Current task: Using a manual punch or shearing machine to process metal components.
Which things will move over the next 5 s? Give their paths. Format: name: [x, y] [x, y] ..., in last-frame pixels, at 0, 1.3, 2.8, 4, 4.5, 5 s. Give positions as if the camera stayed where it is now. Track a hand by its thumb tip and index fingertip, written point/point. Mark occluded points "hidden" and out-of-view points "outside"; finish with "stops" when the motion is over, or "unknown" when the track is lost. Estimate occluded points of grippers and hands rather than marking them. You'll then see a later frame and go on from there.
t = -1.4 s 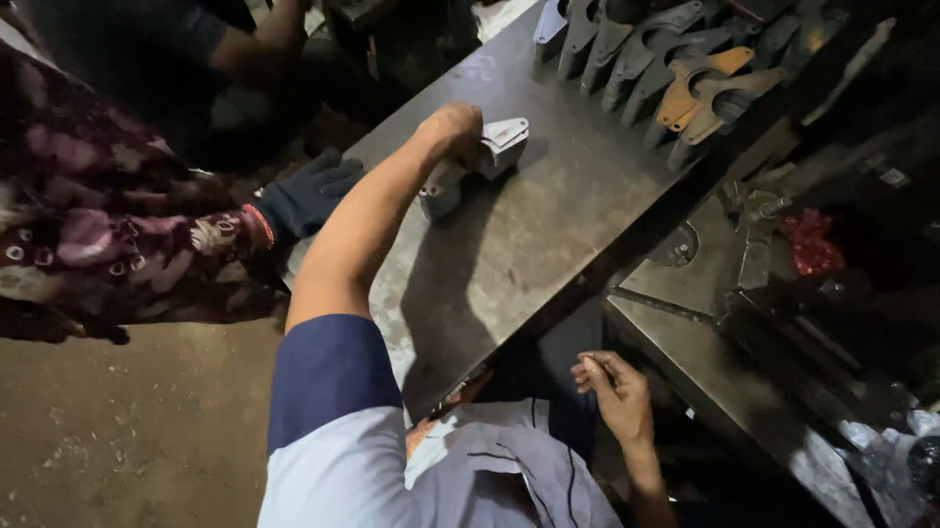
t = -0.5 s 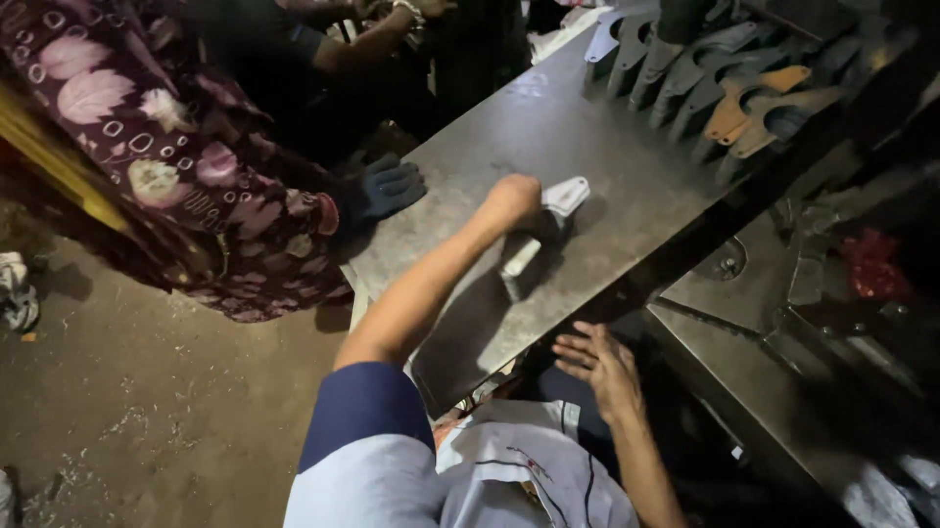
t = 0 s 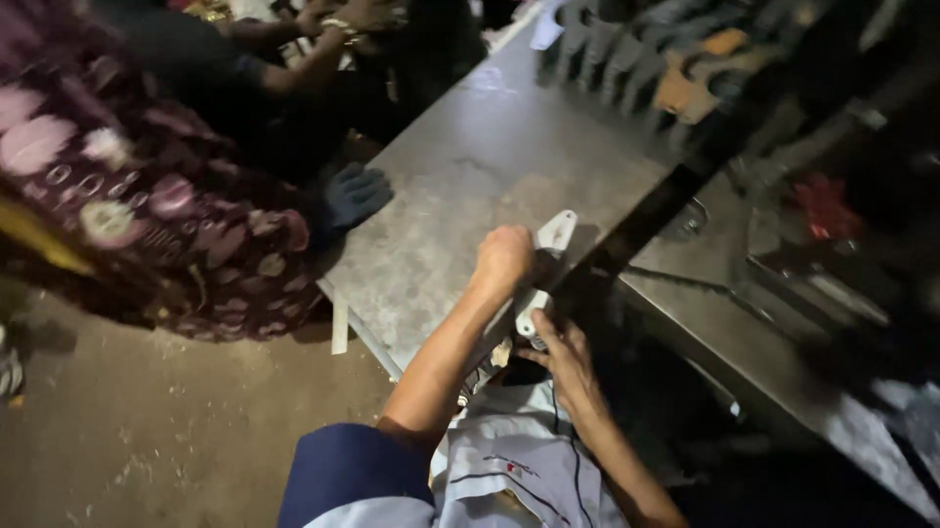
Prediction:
stack of grey metal plates: [543, 273] [711, 218] [679, 188] stops
grey notched metal plate: hidden hidden [696, 175] [772, 256] [774, 257] [808, 248]
left hand: [530, 251]/[524, 250] [710, 184]/[703, 181] [682, 148]/[675, 153] [753, 256]/[741, 268] [733, 279]/[732, 282] [753, 270]/[768, 242]
right hand: [540, 315]/[531, 309] [680, 261]/[671, 256] [677, 299]/[664, 293] [781, 281]/[749, 298] [784, 280]/[751, 296] [862, 300]/[787, 291]

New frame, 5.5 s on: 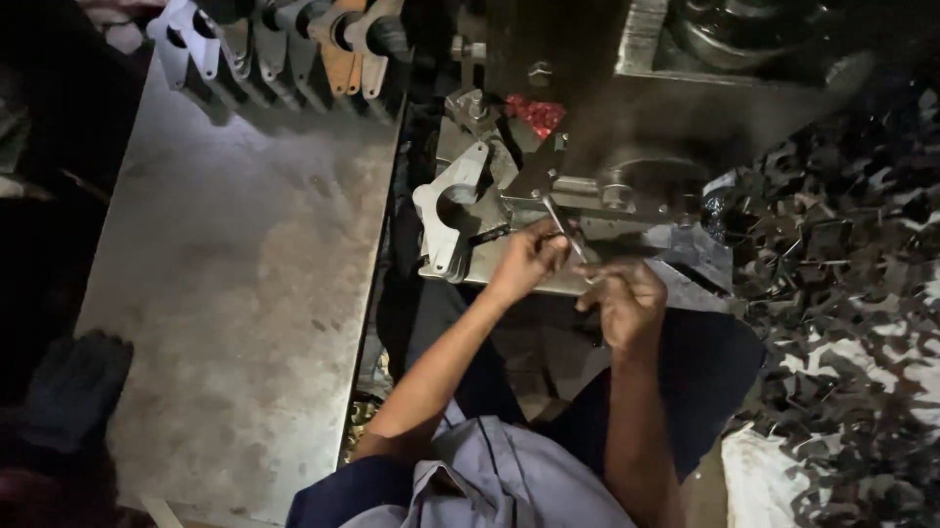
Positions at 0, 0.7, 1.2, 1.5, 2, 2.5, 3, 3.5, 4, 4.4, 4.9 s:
grey notched metal plate: [566, 230] [596, 231] [579, 231] [602, 214] hidden hidden hidden hidden hidden hidden hidden
grey notched metal plate: hidden hidden [448, 205] [449, 189] [528, 233] [538, 238] [570, 234] [563, 244] [580, 233] [597, 219] hidden
grey notched metal plate: hidden hidden hidden hidden hidden hidden hidden hidden [458, 198] [443, 189] [526, 236]
left hand: [566, 242]/[569, 245] [564, 279]/[567, 268] [439, 198]/[408, 195] [430, 188]/[420, 198] [527, 221]/[519, 242] [516, 250]/[502, 254] [547, 228]/[552, 213] [547, 297]/[551, 287] [463, 206]/[439, 180] [443, 196]/[416, 200] [517, 221]/[510, 250]
right hand: [615, 271]/[602, 264] [627, 257]/[622, 240] [610, 249]/[660, 220] [635, 238]/[639, 226] [566, 270]/[553, 271] [563, 250]/[551, 260] [615, 260]/[589, 239] [588, 269]/[581, 260] [596, 258]/[654, 216] [621, 250]/[625, 239] [547, 276]/[535, 275]

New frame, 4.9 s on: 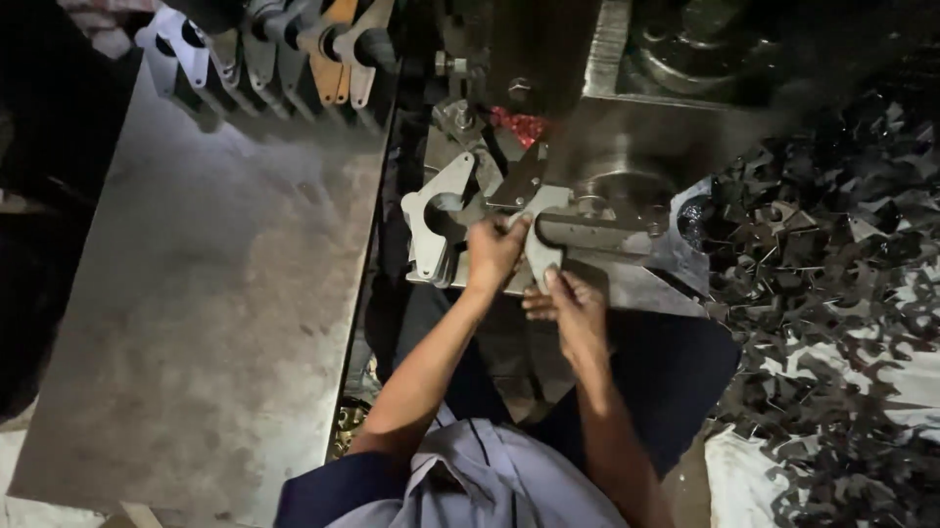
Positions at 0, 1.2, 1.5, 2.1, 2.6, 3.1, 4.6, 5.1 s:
grey notched metal plate: [535, 232] [543, 243] [556, 228] [589, 228] [585, 215] hidden hidden hidden
grey notched metal plate: hidden hidden hidden hidden [438, 183] [526, 232] [547, 224] [568, 221]
left hand: [526, 217]/[518, 245] [543, 244]/[546, 239] [555, 254]/[557, 242] [515, 233]/[517, 220] [428, 192]/[413, 198] [525, 226]/[518, 244] [537, 264]/[539, 256] [443, 193]/[410, 169]
right hand: [555, 270]/[542, 270] [597, 289]/[582, 290] [582, 272]/[576, 255] [602, 260]/[604, 238] [624, 222]/[633, 205] [634, 243]/[597, 242] [575, 256]/[567, 247] [592, 244]/[588, 230]

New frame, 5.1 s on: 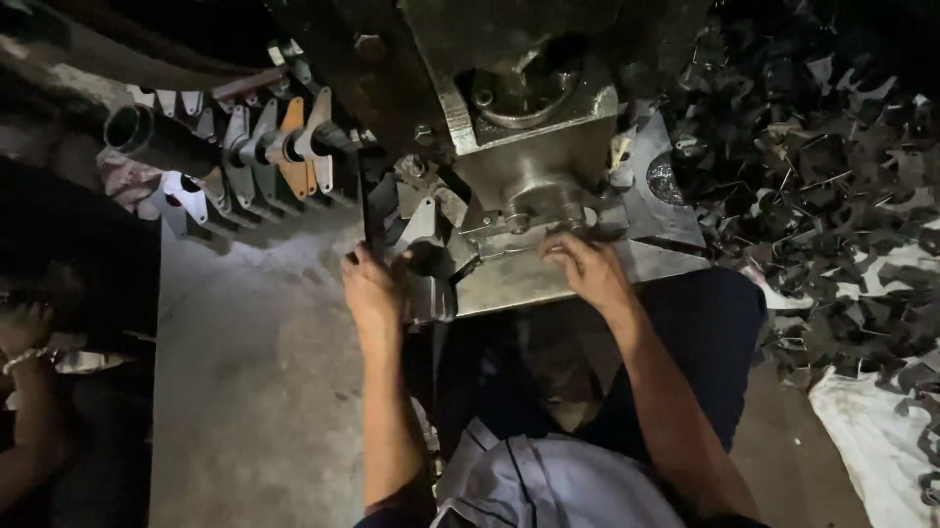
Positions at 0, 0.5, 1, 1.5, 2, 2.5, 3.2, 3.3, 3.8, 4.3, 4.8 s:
grey notched metal plate: [526, 238] [544, 223] hidden hidden hidden hidden hidden hidden hidden hidden hidden
grey notched metal plate: [408, 246] [404, 245] [494, 258] [499, 260] [518, 256] [518, 241] [540, 231] [542, 229] hidden hidden hidden
grey notched metal plate: hidden hidden hidden hidden hidden hidden [404, 243] [406, 247] [428, 274] [498, 272] [500, 250]
left hand: [404, 253]/[367, 242] [394, 255]/[385, 260] [486, 247]/[487, 264] [490, 288]/[480, 289] [504, 252]/[499, 245] [511, 280]/[513, 266] [396, 253]/[366, 249] [399, 253]/[371, 261] [425, 268]/[414, 267] [497, 268]/[497, 273] [498, 282]/[498, 291]
right hand: [556, 251]/[547, 240] [573, 227]/[577, 214] [557, 273]/[543, 280] [522, 263]/[514, 276] [572, 250]/[544, 242] [554, 257]/[544, 251] [577, 227]/[592, 204] [579, 226]/[584, 216] [595, 244]/[574, 252] [526, 283]/[518, 314] [520, 259]/[516, 285]

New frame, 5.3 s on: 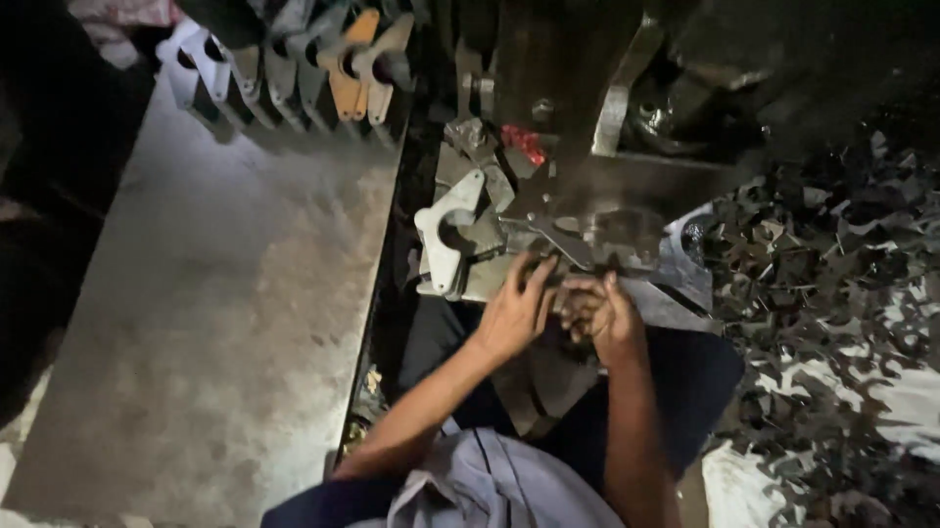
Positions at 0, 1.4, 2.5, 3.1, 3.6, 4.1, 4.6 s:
grey notched metal plate: [558, 242] [593, 252] hidden hidden hidden hidden hidden
grey notched metal plate: hidden [468, 220] [539, 257] [566, 257] [548, 260] [575, 261] [621, 287]
grey notched metal plate: hidden hidden hidden hidden hidden [467, 221] [466, 247]
left hand: [546, 290]/[543, 263] [463, 226]/[429, 219] [532, 247]/[521, 267] [543, 258]/[548, 238] [535, 292]/[543, 284] [469, 230]/[442, 209] [465, 230]/[456, 239]
right hand: [611, 273]/[565, 286] [626, 269]/[656, 244] [561, 288]/[556, 293] [613, 274]/[587, 263] [583, 292]/[569, 278] [596, 286]/[618, 267] [648, 274]/[649, 274]

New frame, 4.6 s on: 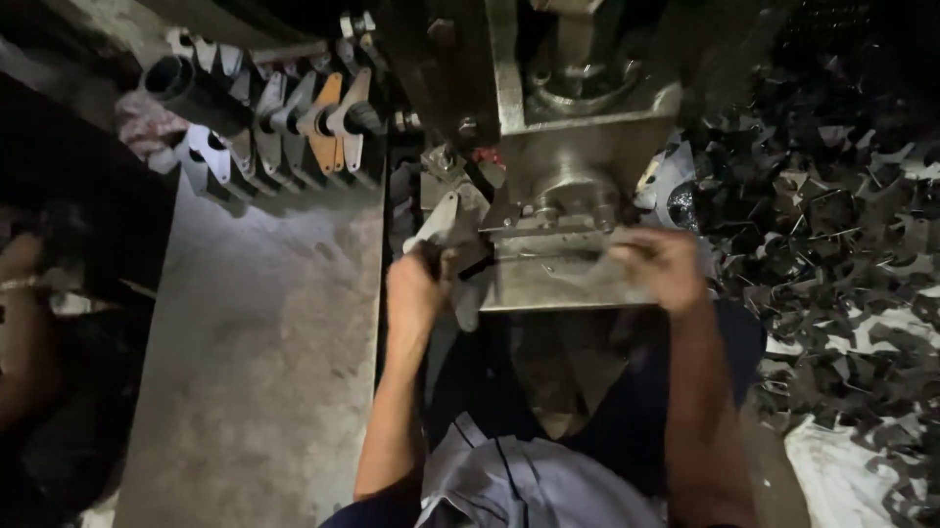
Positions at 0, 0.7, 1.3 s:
grey notched metal plate: [446, 261] [510, 258] [515, 269]
left hand: [440, 246]/[436, 256] [498, 251]/[493, 277] [504, 317]/[499, 308]
right hand: [628, 244]/[629, 244] [529, 282]/[523, 290] [550, 268]/[530, 284]

